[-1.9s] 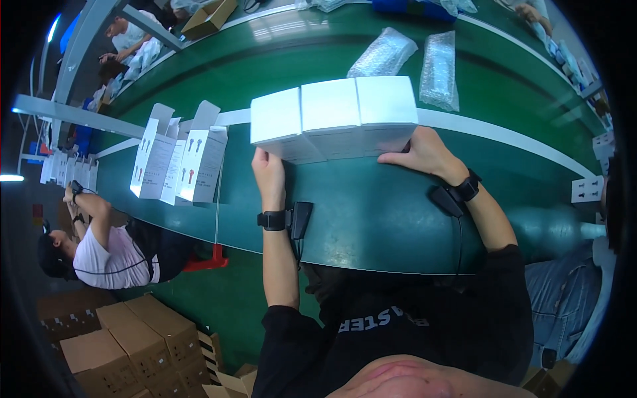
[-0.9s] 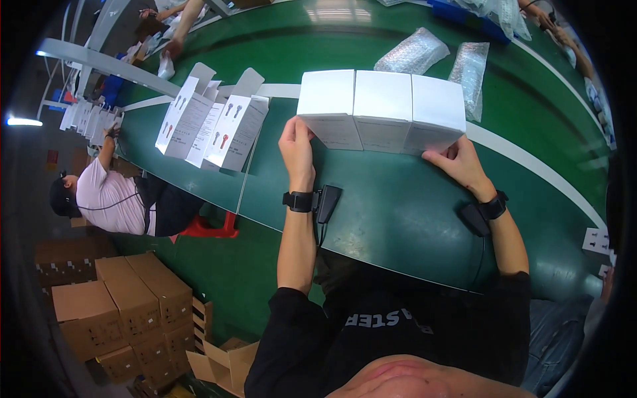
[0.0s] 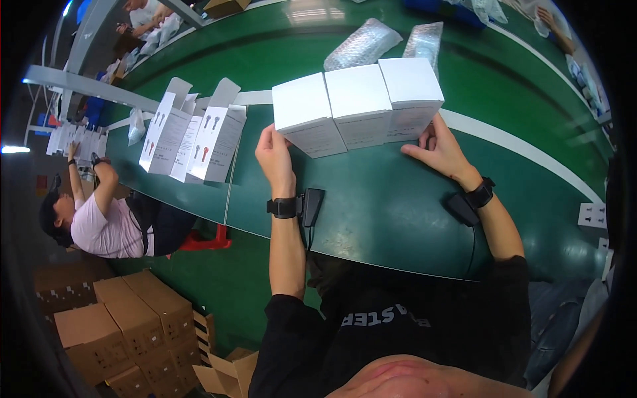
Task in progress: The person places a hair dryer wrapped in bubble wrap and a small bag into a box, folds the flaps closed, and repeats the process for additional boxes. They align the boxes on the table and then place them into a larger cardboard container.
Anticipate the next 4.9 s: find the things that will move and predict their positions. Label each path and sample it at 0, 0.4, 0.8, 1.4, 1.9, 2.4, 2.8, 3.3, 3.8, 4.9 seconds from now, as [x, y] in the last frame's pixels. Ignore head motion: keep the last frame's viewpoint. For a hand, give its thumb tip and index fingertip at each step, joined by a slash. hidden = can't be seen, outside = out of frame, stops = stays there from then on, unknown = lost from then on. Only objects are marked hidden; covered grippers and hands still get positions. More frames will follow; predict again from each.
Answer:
left hand: [276, 126]/[283, 123] [275, 127]/[284, 123] [280, 122]/[290, 118] [277, 122]/[288, 119] [278, 124]/[287, 122] [279, 124]/[285, 123] [281, 125]/[285, 120] [272, 125]/[274, 120] [291, 123]/[294, 120] [281, 126]/[293, 123]

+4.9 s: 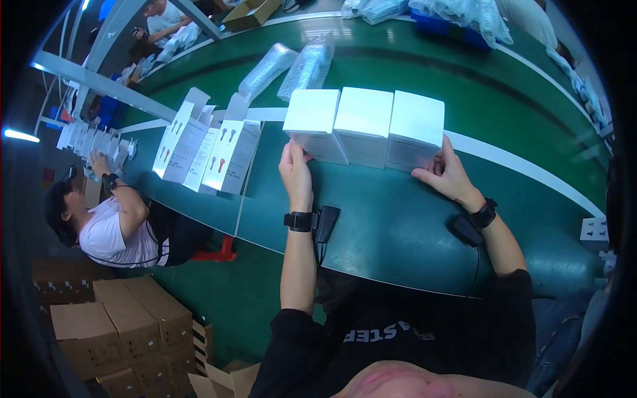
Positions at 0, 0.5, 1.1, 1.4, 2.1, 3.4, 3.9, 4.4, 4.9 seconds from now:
white hair dryer box: [231, 155] [231, 155] [231, 155] [231, 155] [242, 138] [245, 209] [315, 244] [316, 250] [300, 245]
bubble-wrapped hair dryer: hidden hidden hidden [387, 70] [383, 68] [507, 151] [386, 194] [415, 226] [365, 222]
left hand: [294, 142]/[306, 139] [299, 141]/[305, 139] [300, 143]/[303, 140] [225, 177]/[209, 179] [258, 154]/[219, 168] [216, 261]/[220, 231] [275, 270]/[249, 240] [271, 258]/[285, 234] [265, 258]/[279, 235]
right hand: [416, 173]/[429, 129] [413, 171]/[424, 129] [413, 171]/[419, 141] [451, 144]/[445, 133] [398, 91]/[390, 73] [541, 132]/[495, 66] [380, 208]/[355, 159] [398, 257]/[399, 198] [355, 255]/[347, 189]

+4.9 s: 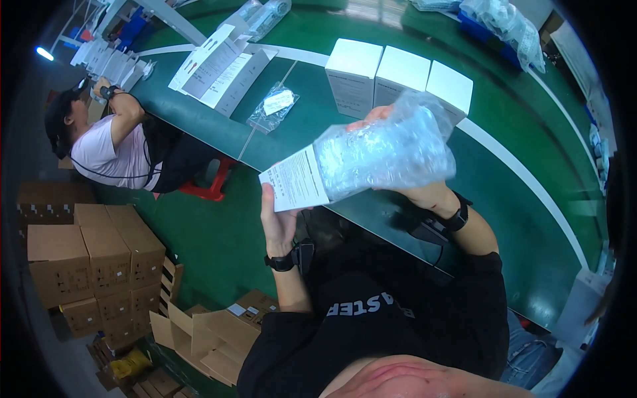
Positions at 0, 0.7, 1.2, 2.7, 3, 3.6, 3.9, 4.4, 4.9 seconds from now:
white hair dryer box: [302, 179] [321, 177] [345, 160] [328, 165] [328, 156] [333, 160] [330, 160] [343, 162] [345, 177]
bubble-wrapped hair dryer: [383, 151] [339, 155] [346, 161] [327, 168] [331, 154] [337, 148] hidden hidden hidden
small clear accessory bag: [274, 107] [274, 107] [274, 107] [476, 137] [334, 222] [340, 171] [341, 164] [339, 168] hidden
left hand: [263, 185]/[282, 166] [269, 195]/[280, 172] [333, 205]/[313, 159] [280, 161]/[243, 127] [303, 159]/[286, 130] [305, 167]/[292, 137] [300, 167]/[284, 138] [312, 181]/[288, 141] [305, 174]/[319, 141]
right hand: [363, 187]/[371, 118] [359, 187]/[358, 154] [363, 197]/[360, 173] [399, 176]/[406, 128] [343, 217]/[329, 194] [363, 193]/[344, 169] [355, 207]/[346, 179] [390, 172]/[375, 118] [367, 209]/[350, 180]

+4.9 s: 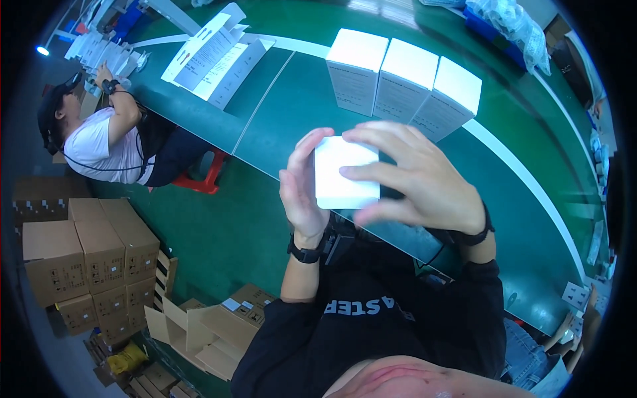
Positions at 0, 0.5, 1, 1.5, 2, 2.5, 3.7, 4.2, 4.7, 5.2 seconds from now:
white hair dryer box: [346, 172] [346, 158] [349, 159] [350, 157] [329, 143] [306, 58] stops
left hand: [305, 168]/[320, 133] [300, 171]/[327, 135] [328, 188]/[332, 163] [369, 195]/[348, 177] [346, 182]/[305, 150] [324, 84]/[289, 54] [337, 99]/[306, 69] [336, 100]/[305, 69] [282, 75]/[288, 66] [273, 75]/[291, 67]
right hand: [368, 206]/[351, 176] [365, 186]/[348, 171] [376, 193]/[357, 175] [377, 198]/[359, 177] [464, 127]/[482, 75] [444, 138]/[447, 93] unknown

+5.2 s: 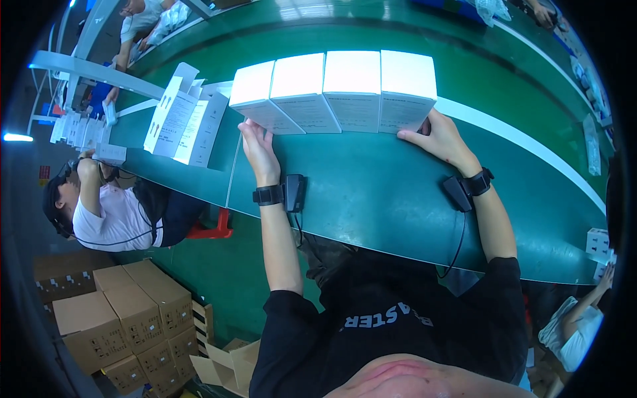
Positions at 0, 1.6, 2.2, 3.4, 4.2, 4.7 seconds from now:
row of three white boxes: [352, 90] [352, 90] [415, 95] stops
white hair dryer box: [260, 97] [260, 97] [317, 100] stops
white hair dryer box: [110, 153] [110, 153] [110, 153] [208, 127] [245, 97] [242, 148]
left hand: [236, 126]/[254, 110] [243, 122]/[251, 110] [288, 125]/[294, 119] [244, 131]/[203, 132] [282, 109]/[240, 97] [290, 169]/[246, 164]
right hand: [401, 135]/[411, 113] [402, 135]/[412, 110] [443, 143]/[441, 113] [363, 183]/[356, 178] stops

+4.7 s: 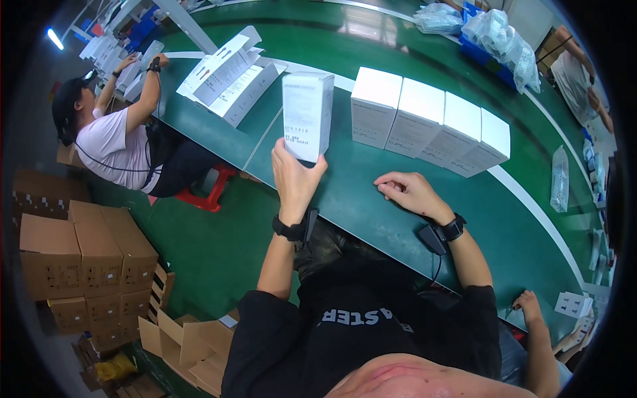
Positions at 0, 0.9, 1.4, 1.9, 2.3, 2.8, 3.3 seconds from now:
row of three white boxes: [455, 130] [450, 132] [432, 130] [232, 281] [183, 385] [210, 361] [222, 368]
white hair dryer box: [374, 106] [368, 106] [351, 127] [239, 312] outside [239, 374] [242, 379]
white hair dryer box: [307, 114] [340, 96] [320, 123] [229, 361] outside [223, 394] [234, 390]
left hand: [321, 158]/[283, 139] [335, 133]/[308, 108] [326, 150]/[293, 96] [261, 346]/[213, 357] outside [255, 375]/[260, 386] [261, 377]/[260, 388]
right hand: [383, 188]/[378, 184] [481, 165]/[507, 119] [469, 147]/[481, 100] [278, 95]/[243, 113] [180, 351]/[157, 357] [205, 344]/[197, 351] [216, 359]/[208, 366]

